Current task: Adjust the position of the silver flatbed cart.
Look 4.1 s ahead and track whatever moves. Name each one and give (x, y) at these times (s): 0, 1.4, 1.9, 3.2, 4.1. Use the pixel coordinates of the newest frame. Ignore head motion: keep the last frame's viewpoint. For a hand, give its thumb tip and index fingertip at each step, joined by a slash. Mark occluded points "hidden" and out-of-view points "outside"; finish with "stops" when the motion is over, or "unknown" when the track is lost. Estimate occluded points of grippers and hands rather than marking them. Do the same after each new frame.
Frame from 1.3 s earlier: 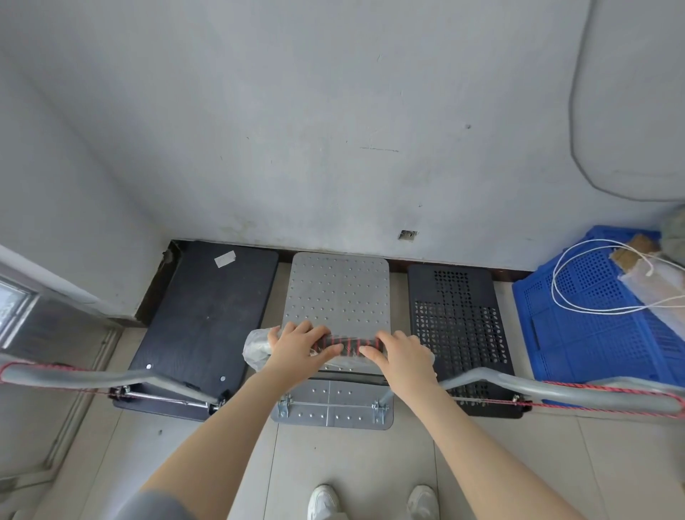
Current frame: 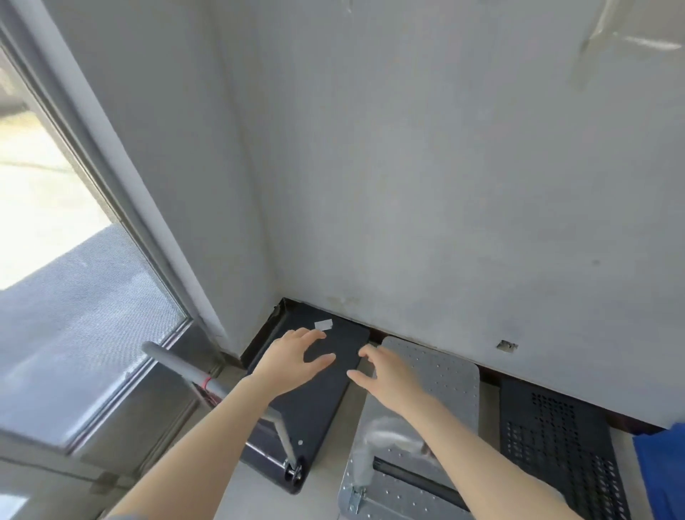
silver flatbed cart: (417, 429) (417, 429) (417, 429) (410, 417) (431, 412)
black solid-deck flatbed cart with white sticker: (303, 391) (269, 367) (269, 366) (302, 378) (302, 378)
left hand: (333, 353)/(327, 332) (193, 363)/(193, 363) (184, 357)/(195, 359) (403, 455)/(428, 420) (399, 425)/(427, 416)
right hand: (348, 368)/(359, 353) (217, 380)/(237, 376) (216, 377)/(237, 374) (495, 497)/(509, 461) (493, 465)/(500, 452)

